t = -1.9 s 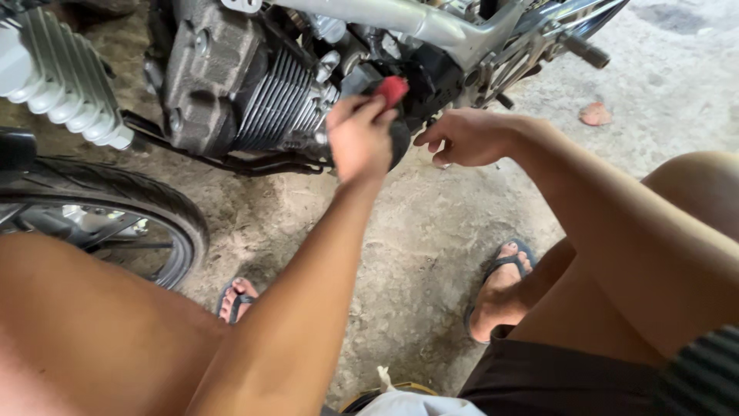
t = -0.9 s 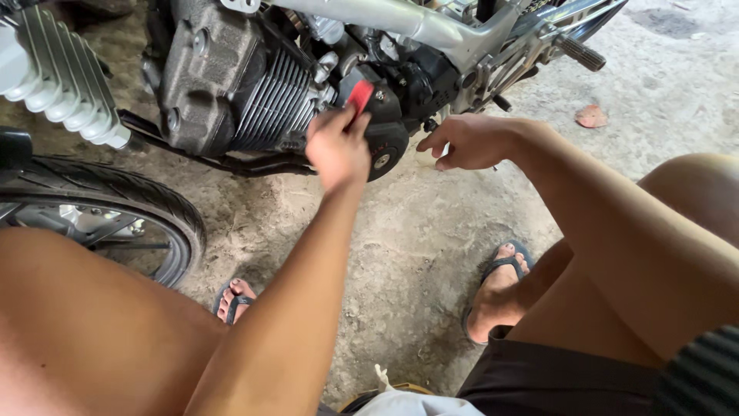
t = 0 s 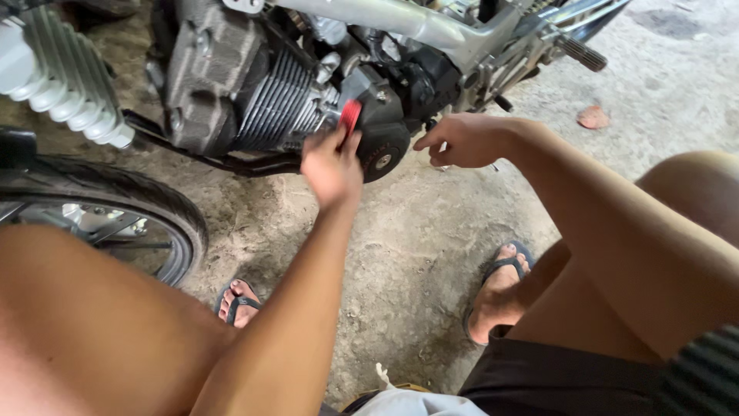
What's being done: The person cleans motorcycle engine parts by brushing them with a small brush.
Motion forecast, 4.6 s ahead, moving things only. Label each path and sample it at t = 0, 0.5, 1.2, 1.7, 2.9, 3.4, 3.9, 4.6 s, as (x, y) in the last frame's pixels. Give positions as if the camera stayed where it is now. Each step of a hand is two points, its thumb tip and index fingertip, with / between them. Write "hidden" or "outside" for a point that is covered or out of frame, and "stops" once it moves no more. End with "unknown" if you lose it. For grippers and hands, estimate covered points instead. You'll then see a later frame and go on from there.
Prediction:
small red brush: (349, 118) (353, 109) (420, 72) (400, 137) (430, 92) (360, 150) (403, 124) (407, 132)
left hand: (356, 138)/(343, 129) (358, 129)/(347, 121) (416, 96)/(412, 78) (402, 145)/(401, 127) (337, 183)/(334, 161) (327, 192)/(320, 172) (316, 199)/(309, 179) (342, 175)/(336, 151)
right hand: (435, 162)/(414, 150) (435, 164)/(414, 153) (419, 115)/(421, 105) (411, 132)/(407, 123) (438, 98)/(446, 104) (371, 161)/(378, 163) (419, 137)/(427, 136) (410, 143)/(415, 142)

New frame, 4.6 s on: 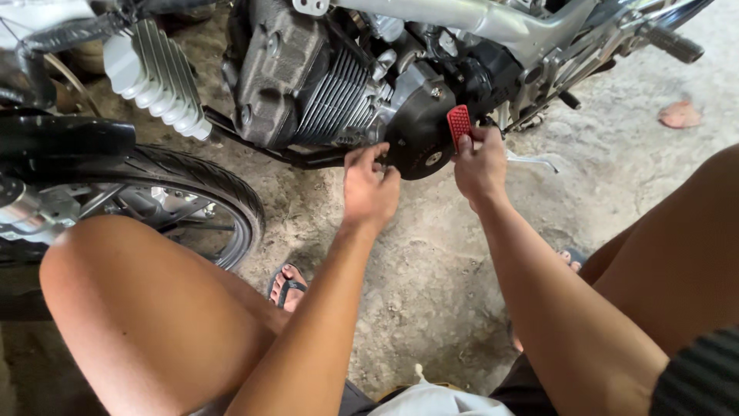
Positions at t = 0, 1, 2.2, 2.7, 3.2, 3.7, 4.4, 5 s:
small red brush: (460, 127) (423, 129) (456, 121) (472, 128) (458, 161) (433, 180) (441, 178) (430, 132)
left hand: (391, 170)/(386, 146) (389, 184)/(374, 156) (397, 180)/(382, 153) (399, 184)/(385, 156) (398, 185)/(383, 157) (398, 192)/(385, 165) (375, 199)/(363, 176) (376, 196)/(364, 173)
right hand: (462, 138)/(468, 137) (415, 141)/(444, 116) (451, 148)/(466, 113) (460, 146)/(468, 129) (447, 160)/(447, 162) (432, 175)/(434, 179) (437, 170)/(427, 175) (418, 145)/(443, 115)

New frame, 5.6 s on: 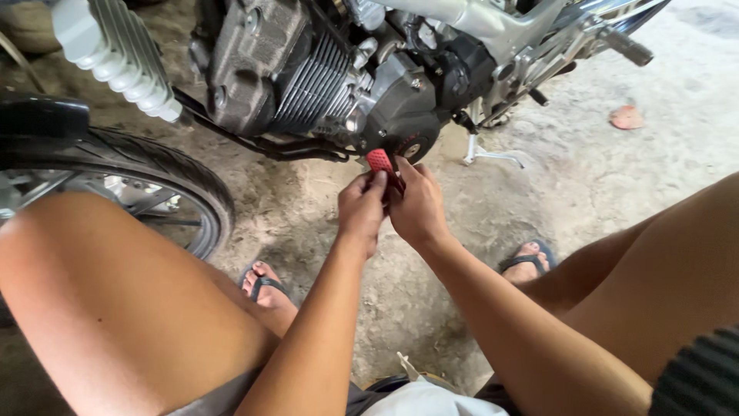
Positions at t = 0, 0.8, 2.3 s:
small red brush: (382, 166) (364, 158) (317, 146)
left hand: (382, 172)/(391, 170) (333, 185)/(342, 180) (323, 163)/(319, 144)
right hand: (391, 185)/(396, 152) (373, 165)/(377, 167) (326, 164)/(326, 136)

